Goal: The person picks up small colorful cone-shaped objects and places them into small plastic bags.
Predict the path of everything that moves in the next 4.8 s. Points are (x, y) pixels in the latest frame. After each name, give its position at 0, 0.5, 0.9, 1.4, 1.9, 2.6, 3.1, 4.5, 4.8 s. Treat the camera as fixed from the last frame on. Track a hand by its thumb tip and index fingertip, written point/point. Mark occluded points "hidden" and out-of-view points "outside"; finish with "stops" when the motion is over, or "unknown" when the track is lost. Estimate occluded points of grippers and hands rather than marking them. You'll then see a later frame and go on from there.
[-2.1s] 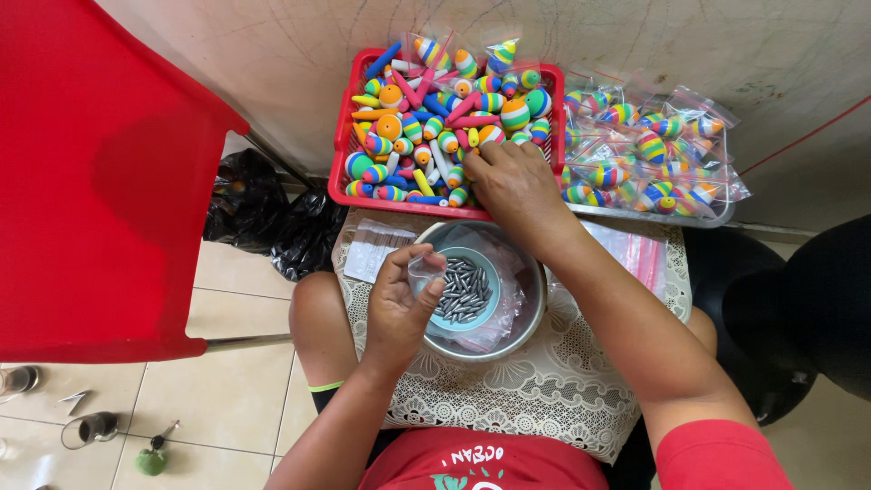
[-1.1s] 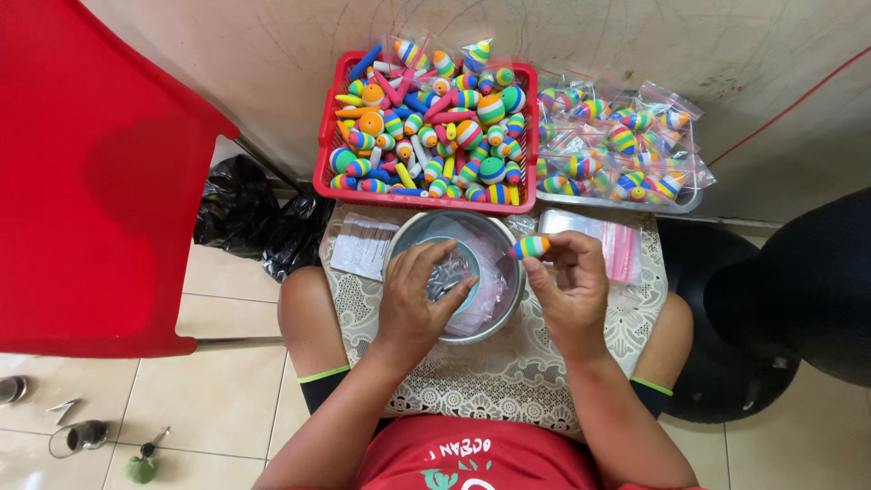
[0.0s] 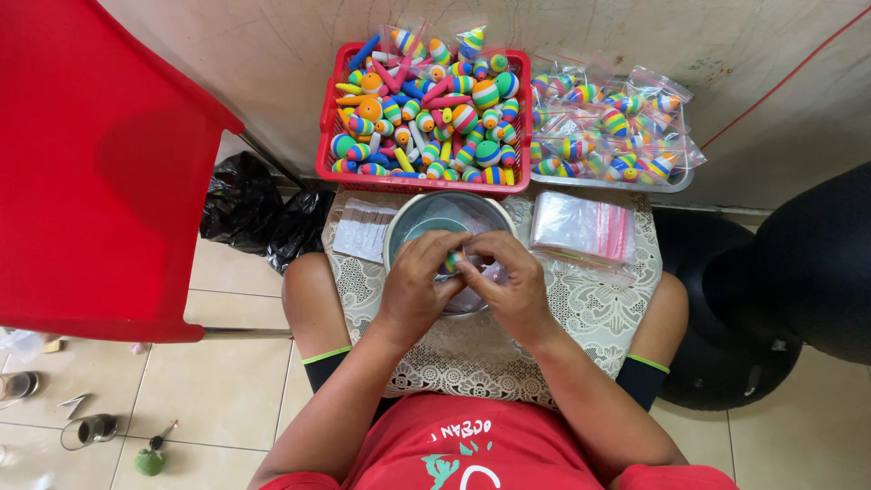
rainbow striped foam float: (455, 260) (450, 249) (448, 254) (446, 246) (454, 253) (453, 256) (451, 266) (478, 285) (477, 290)
small clear zip bag: (459, 261) (457, 248) (459, 252) (462, 248) (468, 253) (469, 257) (467, 265) (479, 275) (478, 279)
left hand: (472, 271)/(471, 233) (461, 262)/(440, 212) (470, 263)/(451, 214) (468, 256)/(453, 214) (472, 261)/(464, 228) (470, 265)/(464, 246) (472, 269)/(466, 255) (486, 259)/(483, 255) (486, 263)/(483, 259)
right hand: (455, 262)/(466, 254) (478, 259)/(474, 258) (476, 268)/(471, 254) (482, 264)/(472, 260) (497, 265)/(485, 258) (498, 272)/(490, 259) (497, 265)/(494, 262) (485, 265)/(489, 256) (486, 267)/(488, 262)

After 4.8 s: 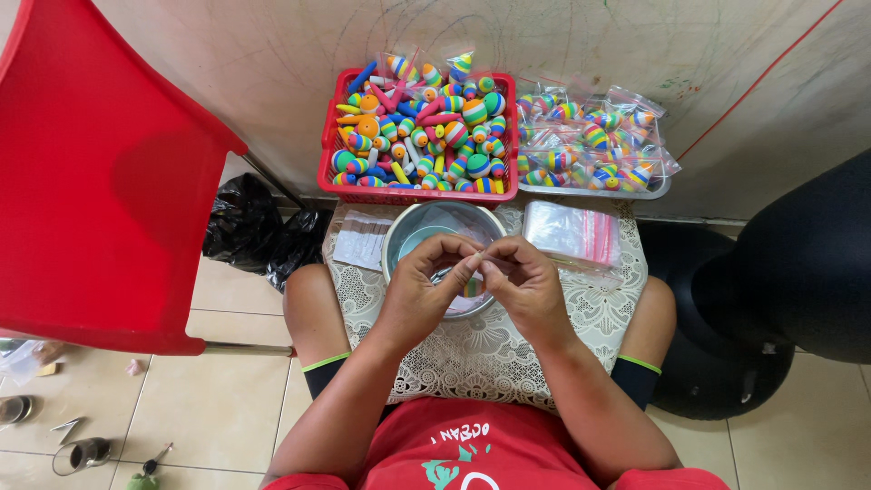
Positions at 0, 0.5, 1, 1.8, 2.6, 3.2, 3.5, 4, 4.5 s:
rainbow striped foam float: (471, 286) (468, 280) (470, 281) (471, 280) (469, 286) (468, 287) (465, 290) (459, 276) (450, 269)
small clear zip bag: (472, 275) (469, 271) (471, 271) (472, 269) (470, 270) (470, 273) (468, 275) (461, 265) (455, 262)
left hand: (479, 258)/(476, 256) (471, 251)/(472, 251) (476, 253)/(475, 255) (474, 249)/(470, 254) (468, 245)/(467, 257) (472, 250)/(470, 258) (468, 248)/(467, 258) (457, 241)/(455, 251) (450, 234)/(447, 245)
right hand: (480, 265)/(481, 260) (480, 260)/(483, 253) (479, 255)/(479, 253) (476, 259)/(476, 258) (476, 266)/(476, 268) (473, 264)/(476, 265) (473, 265)/(474, 267) (471, 266)/(472, 270) (467, 270)/(469, 275)

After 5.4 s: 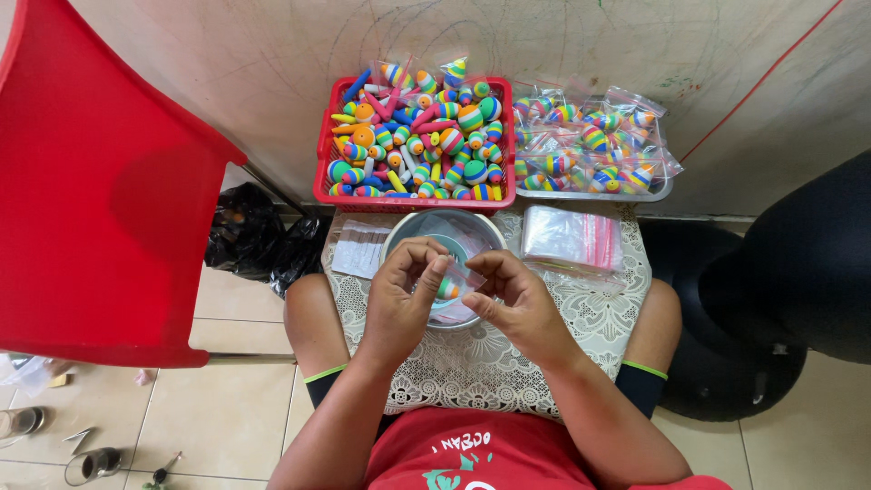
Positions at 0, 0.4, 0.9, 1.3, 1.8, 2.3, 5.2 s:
rainbow striped foam float: (446, 289) (461, 271) (457, 273) (501, 254) (640, 133) (612, 121) hidden
small clear zip bag: (456, 282) (470, 258) (468, 269) (506, 251) (646, 129) (617, 119) hidden
left hand: (440, 258)/(439, 268) (473, 282)/(452, 243) (470, 283)/(462, 251) (473, 280)/(451, 233) (457, 263)/(442, 225) (459, 266)/(449, 235) (404, 341)/(391, 330)
right hand: (461, 299)/(467, 269) (487, 258)/(482, 259) (475, 272)/(474, 268) (520, 250)/(513, 245) (661, 128)/(653, 129) (614, 165)/(609, 163) (502, 225)/(503, 218)

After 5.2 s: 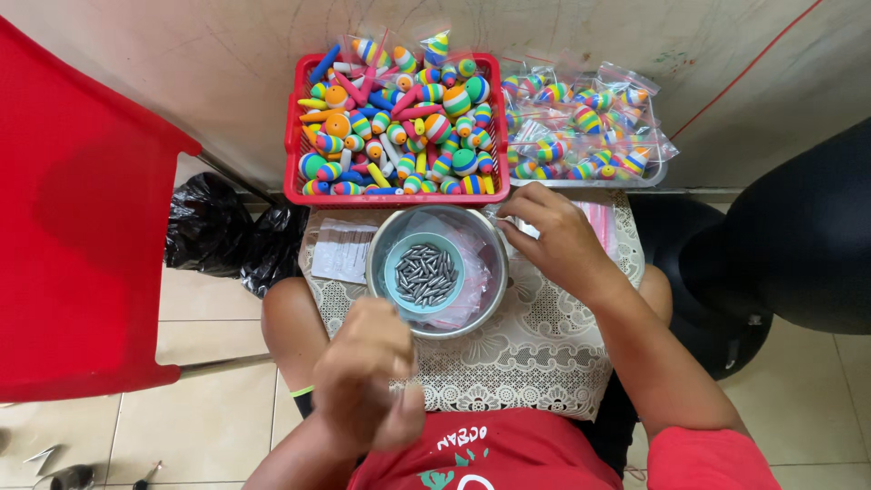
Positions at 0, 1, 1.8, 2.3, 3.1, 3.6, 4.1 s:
left hand: (412, 389)/(396, 377) (424, 267)/(420, 270) (406, 271)/(403, 269) (381, 286)/(375, 263) stops
right hand: (498, 225)/(498, 216) (457, 221)/(431, 219) (455, 220)/(450, 217) (492, 157)/(490, 147) (461, 159)/(465, 151) (458, 157)/(457, 141) (454, 165)/(453, 142)

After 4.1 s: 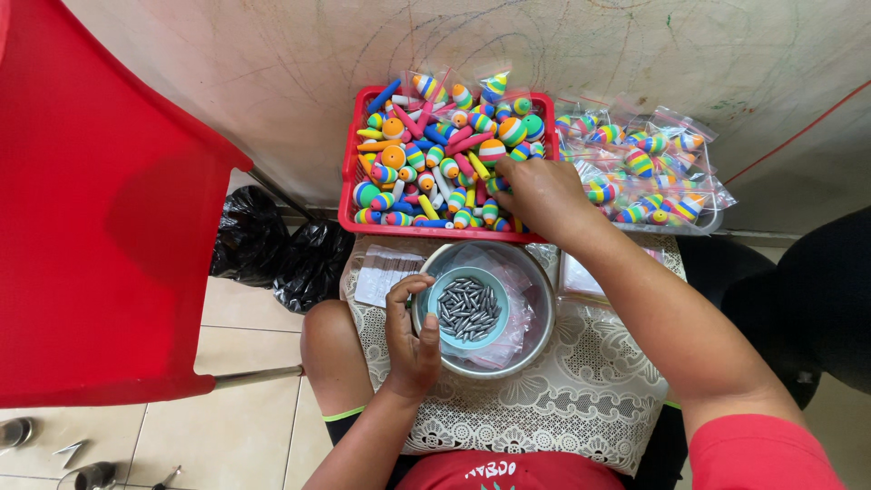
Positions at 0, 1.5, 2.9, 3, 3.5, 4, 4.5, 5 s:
left hand: (428, 317)/(422, 290) (423, 312)/(416, 291) (435, 329)/(433, 299) (434, 330)/(433, 300) (437, 324)/(433, 298) (477, 321)/(466, 302) stops
right hand: (502, 196)/(502, 174) (551, 296)/(546, 288) (546, 311)/(540, 268) (546, 312)/(539, 269) (547, 307)/(535, 270) (520, 304)/(517, 277) (517, 295)/(517, 287) (510, 293)/(513, 286)

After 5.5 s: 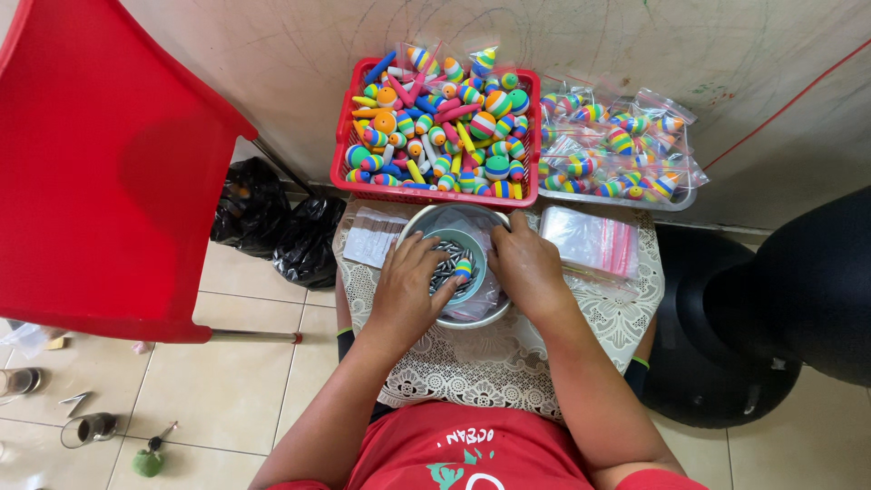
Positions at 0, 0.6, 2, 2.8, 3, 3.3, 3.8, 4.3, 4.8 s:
small clear zip bag: hidden hidden (478, 247) (489, 267) (491, 261) (494, 263) (502, 271) stops
left hand: (458, 280)/(448, 259) (457, 280)/(447, 259) (460, 241)/(461, 246) (486, 276)/(484, 267) (465, 266)/(445, 233) (504, 297)/(479, 228) (516, 294)/(511, 263) (513, 282)/(508, 252) (516, 296)/(519, 255)
right hand: (492, 252)/(500, 248) (500, 238)/(500, 236) (502, 256)/(497, 253) (510, 262)/(511, 254) (514, 257)/(510, 257) (503, 257)/(504, 272) (519, 250)/(521, 289) (511, 287)/(540, 253) (506, 278)/(508, 274)

